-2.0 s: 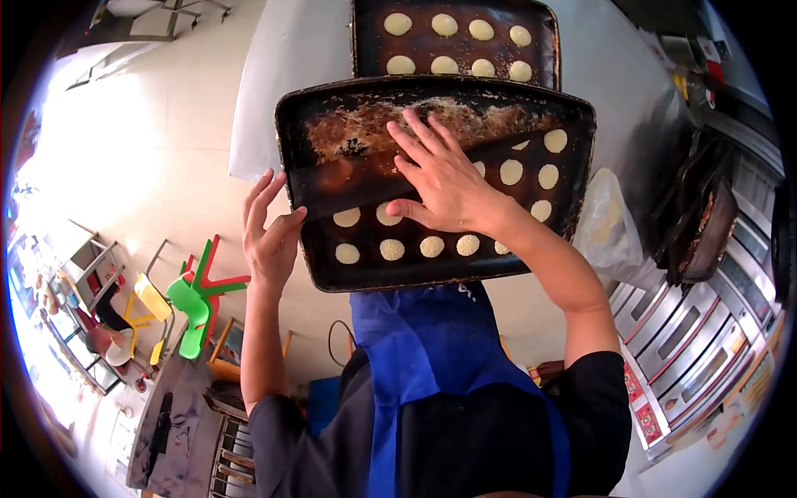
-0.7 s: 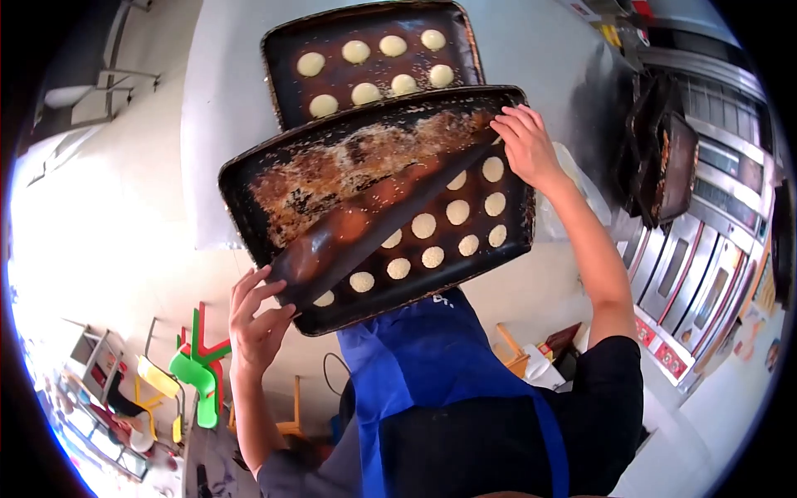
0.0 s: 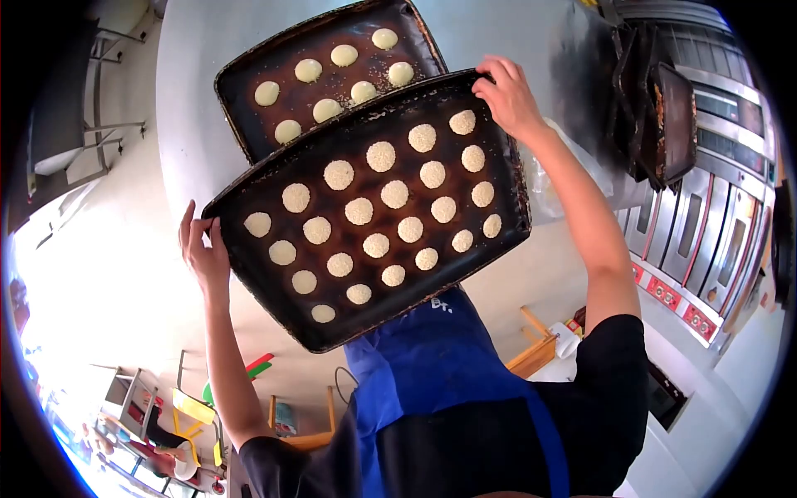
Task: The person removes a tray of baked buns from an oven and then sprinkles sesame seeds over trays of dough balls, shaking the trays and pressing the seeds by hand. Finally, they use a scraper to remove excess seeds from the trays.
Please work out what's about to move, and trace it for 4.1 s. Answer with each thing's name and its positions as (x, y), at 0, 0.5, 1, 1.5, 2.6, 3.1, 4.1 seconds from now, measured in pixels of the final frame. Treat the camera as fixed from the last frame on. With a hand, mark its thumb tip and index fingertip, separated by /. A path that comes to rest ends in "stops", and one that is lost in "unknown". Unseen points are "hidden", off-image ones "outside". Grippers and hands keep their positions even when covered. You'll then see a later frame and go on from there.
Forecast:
black baking tray of sesame-coated dough rounds: (376, 209) (375, 211) (375, 209) (374, 205) (381, 211) (445, 262) (462, 319)
dark brown flexible baking mat: (376, 209) (376, 214) (376, 219) (382, 220) (394, 228) (448, 281) (465, 323)
left hand: (214, 221)/(211, 225) (222, 224)/(215, 223) (225, 254)/(234, 270) (221, 143)/(164, 142) (302, 324)/(296, 317) (327, 338)/(323, 338) (393, 342)/(382, 343)
right hand: (481, 91)/(482, 88) (477, 86)/(476, 78) (521, 151)/(523, 148) (539, 196)/(541, 186) (513, 212)/(512, 202) (543, 317)/(543, 307) (506, 352)/(504, 350)

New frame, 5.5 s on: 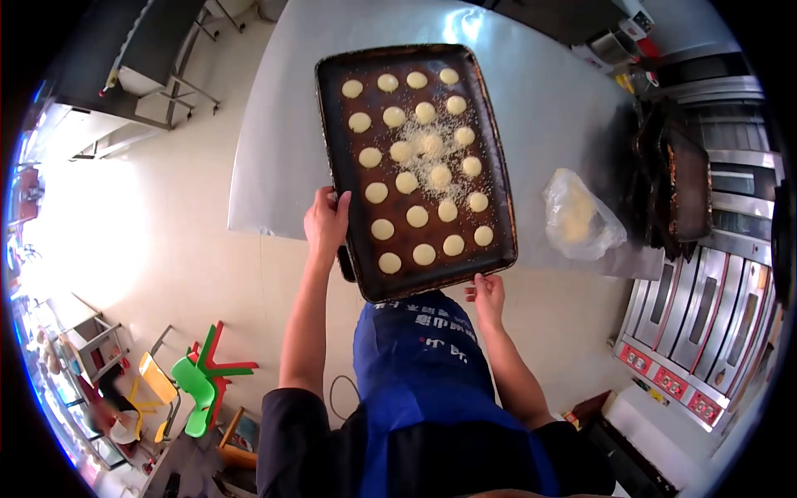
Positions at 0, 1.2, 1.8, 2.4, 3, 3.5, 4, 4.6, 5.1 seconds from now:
black baking tray of dough rounds with loose sesame: (417, 168) (396, 183) stops
left hand: (341, 196)/(333, 200) (350, 313)/(339, 307) (294, 333)/(294, 342) (318, 357)/(323, 359) (327, 362)/(331, 363) (326, 365)/(331, 367) (324, 356)/(328, 358) (300, 311)/(303, 314) (316, 293)/(309, 291)
right hand: (478, 275)/(481, 278) (520, 301)/(524, 302) (479, 311)/(481, 306) (426, 223)/(422, 222) (422, 223)/(420, 223) (420, 218)/(419, 217) (488, 265)/(491, 268) (477, 340)/(473, 334) (484, 372)/(481, 362)

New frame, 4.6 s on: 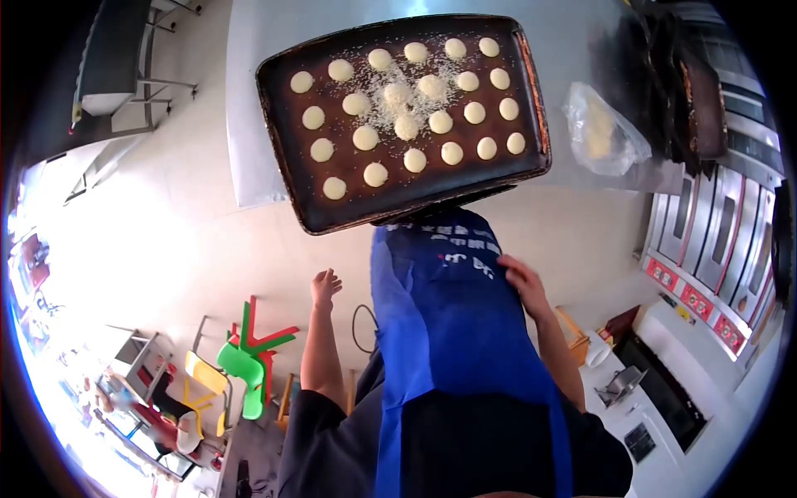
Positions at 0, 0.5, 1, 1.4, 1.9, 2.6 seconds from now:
left hand: (331, 267)/(334, 269) (345, 244)/(336, 244) (356, 305)/(347, 306) (298, 279)/(304, 277) (303, 296)/(310, 297) (289, 283)/(297, 283)
right hand: (520, 266)/(514, 259) (528, 298)/(524, 287) (544, 233)/(548, 234) (342, 99)/(343, 96) (307, 85)/(307, 83) (306, 84)/(306, 84)

